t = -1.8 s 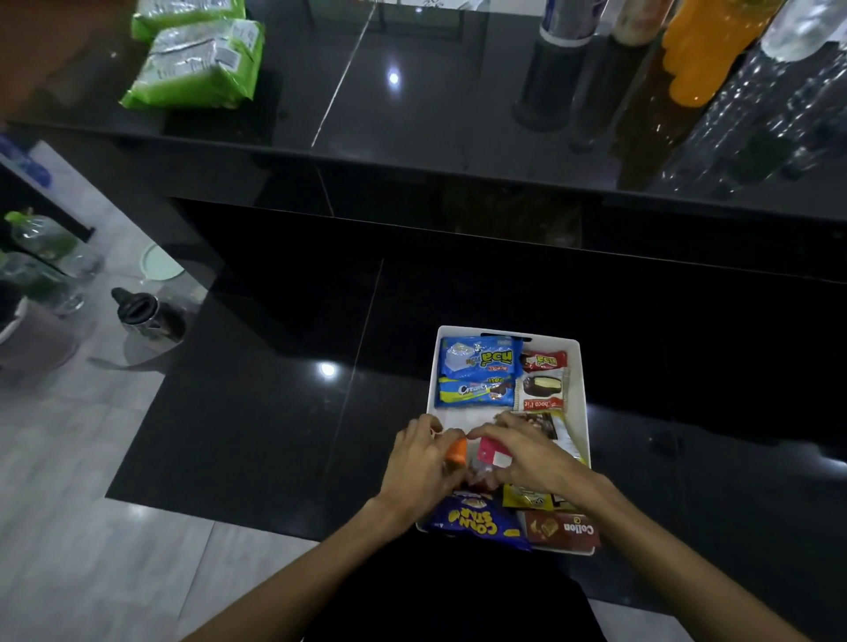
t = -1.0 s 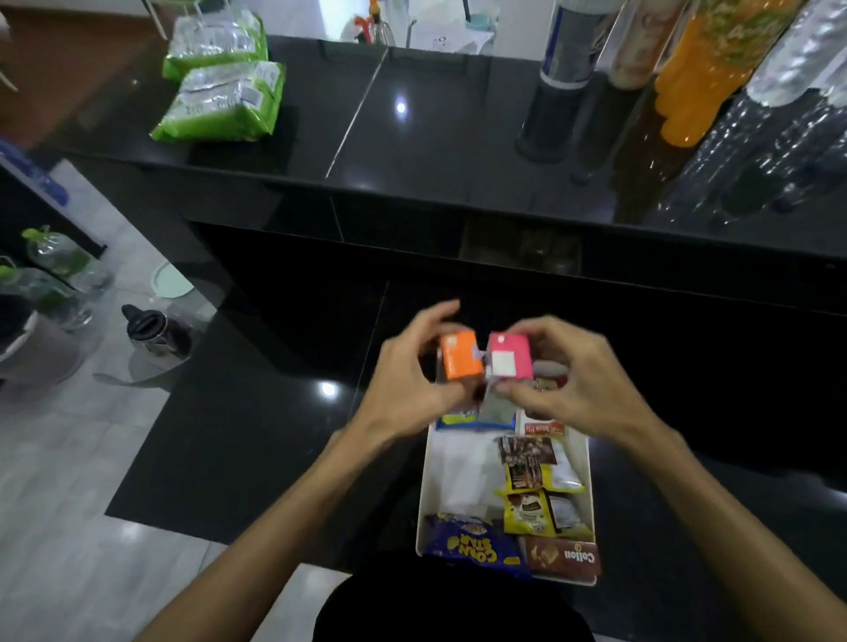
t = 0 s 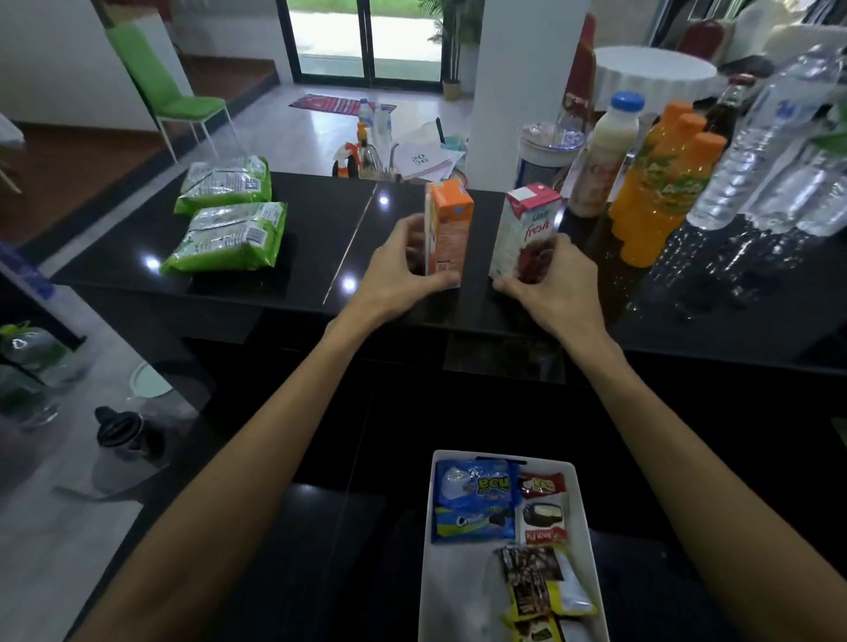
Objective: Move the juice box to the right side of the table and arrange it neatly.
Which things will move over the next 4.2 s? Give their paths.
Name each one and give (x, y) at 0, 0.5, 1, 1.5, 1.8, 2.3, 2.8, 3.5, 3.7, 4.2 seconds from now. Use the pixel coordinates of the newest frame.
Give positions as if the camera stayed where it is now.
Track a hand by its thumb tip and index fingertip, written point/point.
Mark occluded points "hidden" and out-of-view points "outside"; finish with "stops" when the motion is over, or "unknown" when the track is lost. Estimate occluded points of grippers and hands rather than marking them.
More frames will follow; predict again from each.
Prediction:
orange drink carton: (449, 230) (426, 222) (421, 221) (424, 219) (452, 213) (481, 214) (482, 179) (482, 178) (481, 186) (481, 186)
pink and white juice carton: (524, 234) (488, 166) (481, 165) (482, 139) stops
left hand: (458, 277)/(433, 221) (435, 263)/(414, 220) (425, 265)/(408, 222) (421, 247)/(417, 220) (422, 249)/(412, 233) (472, 255)/(457, 228) (473, 218)/(454, 195) (468, 218)/(461, 196) (466, 226)/(442, 199) (404, 271)/(376, 223)
right hand: (494, 285)/(531, 250) (455, 211)/(501, 189) (458, 202)/(497, 191) (415, 271)/(433, 226) (426, 256)/(464, 232) (473, 264)/(495, 238) (471, 229)/(498, 209) (472, 221)/(494, 207) (482, 230)/(506, 218) (444, 271)/(460, 226)

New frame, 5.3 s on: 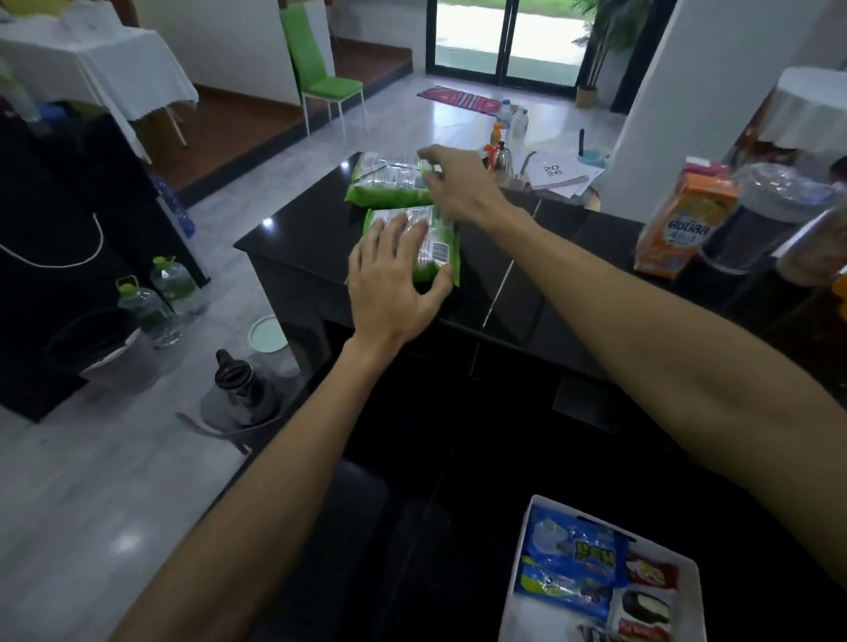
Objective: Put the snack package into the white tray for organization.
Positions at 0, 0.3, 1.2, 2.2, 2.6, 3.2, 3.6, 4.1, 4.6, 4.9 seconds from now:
green snack bag: (421, 242) (418, 241) (458, 263) outside outside outside outside outside outside outside
green snack bag: (390, 179) (385, 179) (542, 267) (690, 624) outside (540, 596) (536, 600) (561, 614) (560, 614) (565, 621)
left hand: (443, 262)/(420, 226) (441, 264)/(417, 226) (482, 254)/(429, 229) outside/(595, 629) outside outside outside outside outside/(558, 585) outside/(562, 584)
right hand: (430, 172)/(425, 153) (392, 182)/(395, 178) (535, 327)/(550, 279) outside/(714, 613) outside/(691, 631) (551, 606)/(546, 572) (554, 611)/(544, 578) (562, 607)/(567, 555) outside/(568, 592) outside/(588, 594)

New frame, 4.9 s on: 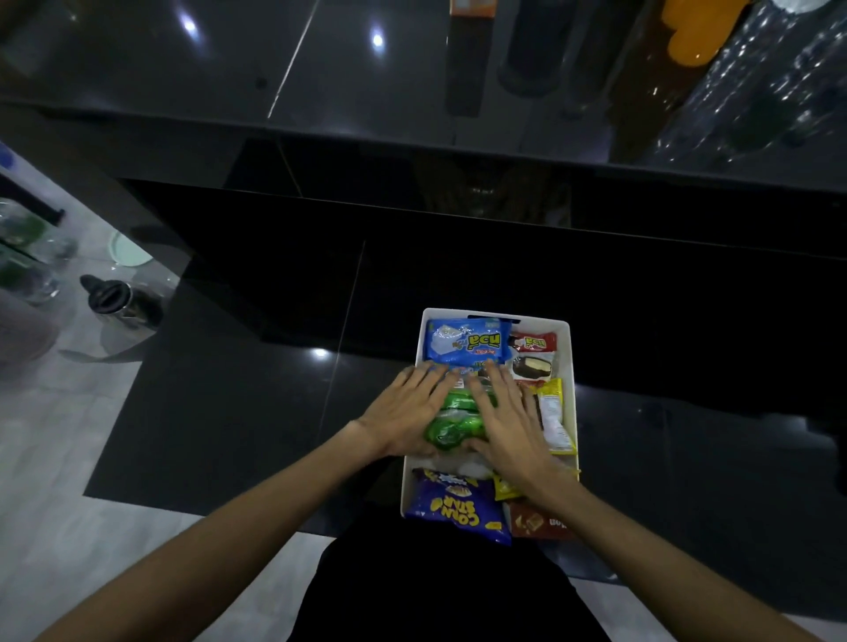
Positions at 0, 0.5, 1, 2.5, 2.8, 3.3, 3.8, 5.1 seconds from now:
green snack bag: (455, 429) (456, 428) (470, 427) (474, 427) (476, 425) (472, 434) (474, 426) (476, 426)
green snack bag: (462, 398) (460, 403) (481, 395) (479, 386) (480, 385) (478, 388) (478, 383) (480, 380)
yellow and brown snack packet: (548, 413) (548, 413) hidden (520, 394) (511, 395) (510, 384) (522, 391) (534, 374)
yellow snack packet: (506, 488) (506, 488) (506, 488) (506, 488) (506, 488) (506, 488) (506, 488) (511, 414)
left hand: (445, 452)/(452, 370) (443, 440)/(449, 376) (432, 424)/(457, 373) (450, 423)/(457, 367) (457, 427)/(456, 367) (437, 421)/(454, 375) (443, 421)/(454, 373) (446, 415)/(458, 367)
right hand: (465, 447)/(473, 370) (456, 444)/(478, 388) (485, 438)/(493, 363) (506, 394)/(523, 368) (517, 406)/(522, 373) (521, 388)/(513, 361) (521, 414)/(519, 373) (511, 423)/(522, 397)

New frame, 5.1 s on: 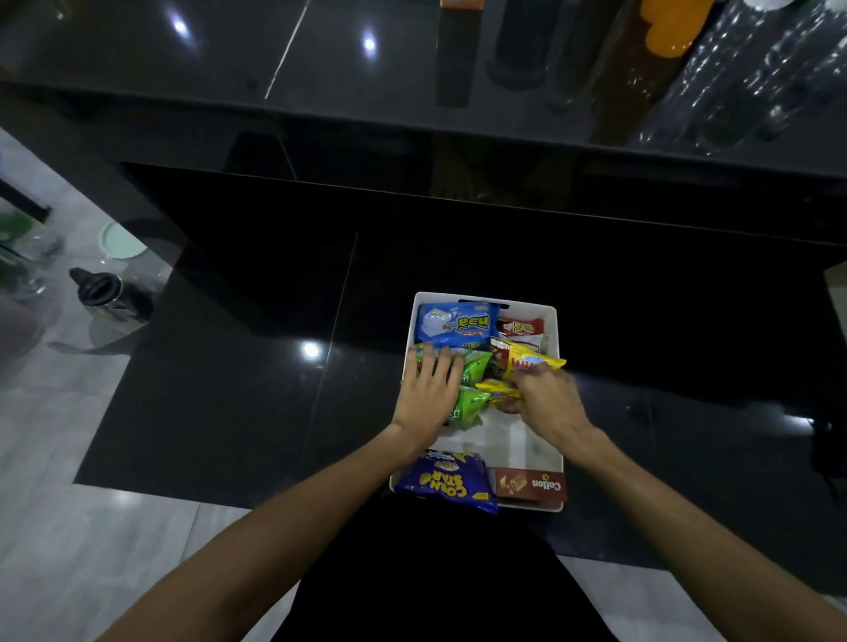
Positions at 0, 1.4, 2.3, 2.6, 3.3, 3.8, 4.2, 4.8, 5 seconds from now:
green snack bag: (467, 406) (469, 405) (450, 401) (450, 401) (450, 401) (450, 401) (450, 401) (456, 379) (453, 386)
green snack bag: (471, 364) (470, 362) (444, 362) (444, 362) (444, 362) (444, 362) (444, 362) (443, 345) (442, 354)
purple corn snack bag: (447, 479) (447, 479) (447, 474) (442, 466) (453, 439) (456, 438) (452, 443) (451, 422) (454, 426)
brown Collon box: (528, 484) (513, 404) (531, 411) (531, 411) (531, 411) (531, 411) (531, 411) (530, 396) (531, 396)
yellow snack packet: (500, 392) (519, 382) (519, 382) (519, 382) (519, 382) (519, 382) (519, 382) (521, 370) (522, 370)
left hand: (437, 398)/(449, 351) (438, 415)/(446, 350) (405, 441)/(421, 410) (398, 475)/(422, 446) (440, 458)/(420, 421) (444, 448)/(416, 392) (450, 472)/(397, 385) (451, 428)/(415, 382) (454, 445)/(408, 373)
right hand: (501, 405)/(511, 380) (536, 424)/(526, 393) (503, 486)/(486, 450) (491, 475)/(463, 445) (482, 441)/(477, 411) (505, 457)/(531, 435) (523, 440)/(562, 397) (517, 418)/(535, 405) (519, 418)/(537, 408)

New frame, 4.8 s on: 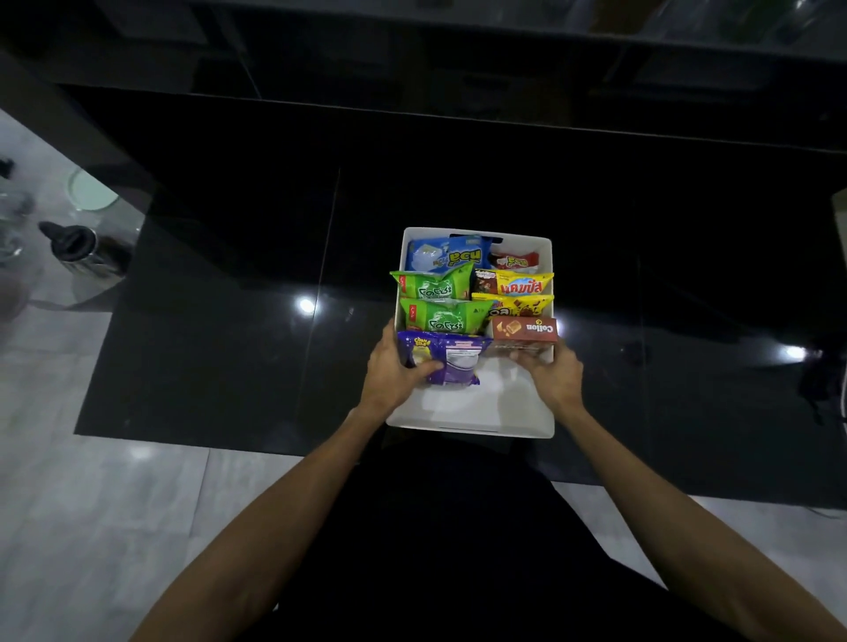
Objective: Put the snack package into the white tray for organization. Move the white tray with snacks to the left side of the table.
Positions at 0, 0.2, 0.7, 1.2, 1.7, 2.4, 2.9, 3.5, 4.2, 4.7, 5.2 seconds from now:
green snack bag: (446, 316) (443, 323) (450, 315) (447, 313) (318, 337) outside outside outside outside stops
green snack bag: (433, 283) (432, 293) (438, 280) (434, 285) (292, 327) outside hidden hidden hidden hidden hidden
white plastic tray: (474, 332) (473, 331) (476, 333) (478, 331) (382, 356) outside outside outside outside stops
purple corn snack bag: (442, 357) (442, 362) (441, 352) (440, 352) (345, 380) outside outside outside outside outside outside
brown Collon box: (523, 332) (524, 332) (524, 334) (518, 314) (418, 316) outside outside outside outside outside outside
yellow and brown snack packet: (512, 282) (513, 282) (515, 278) (502, 267) (371, 267) outside outside outside stops
yellow snack packet: (513, 306) (514, 306) (518, 304) (510, 284) (386, 278) outside outside outside outside stops
left hand: (443, 366)/(405, 323) (447, 382)/(398, 314) (446, 372)/(404, 331) (435, 374)/(408, 340) (342, 404)/(295, 371) outside outside outside outside outside outside
right hand: (509, 354)/(528, 341) (511, 354)/(530, 344) (516, 354)/(532, 331) (520, 338)/(520, 321) (431, 326)/(422, 294) outside outside outside outside outside outside

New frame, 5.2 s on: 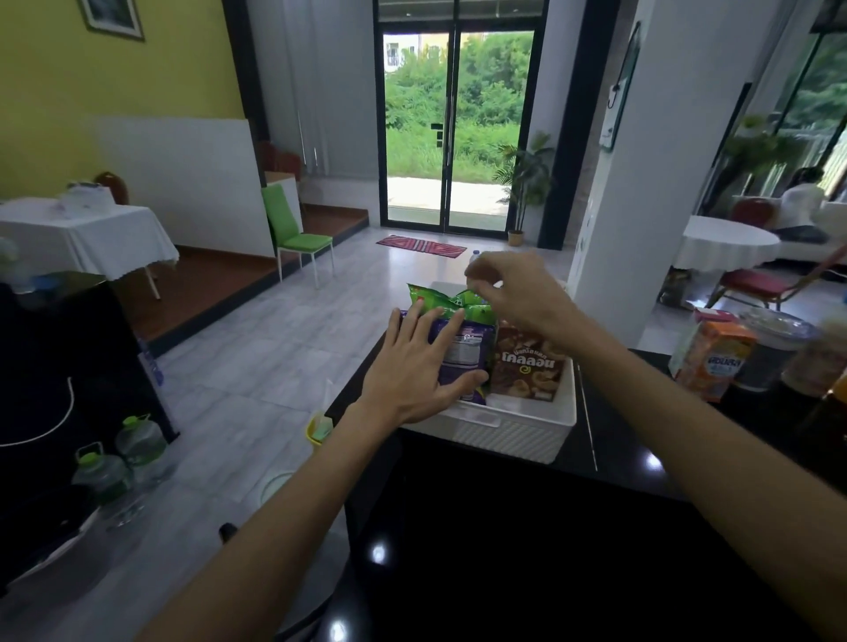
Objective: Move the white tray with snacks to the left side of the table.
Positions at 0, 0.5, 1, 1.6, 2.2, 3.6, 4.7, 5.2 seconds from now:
green snack bag: (450, 307) (445, 306) (452, 302) (457, 273) (458, 235) (473, 312) stops
green snack bag: (409, 288) (409, 288) (409, 288) (409, 288) (409, 288) (409, 288) (445, 263) (456, 270)
left hand: (480, 368)/(460, 307) (479, 366)/(457, 311) (479, 363)/(456, 315) (480, 362)/(458, 315) (478, 361)/(455, 314) (448, 365)/(455, 297) (465, 363)/(456, 303) (464, 362)/(457, 305)
right hand: (471, 282)/(469, 272) (452, 297)/(452, 297) (455, 281)/(450, 283) (467, 232)/(451, 242) (472, 198)/(482, 197) (459, 262)/(460, 261) (464, 247)/(453, 247) (478, 243)/(479, 239)

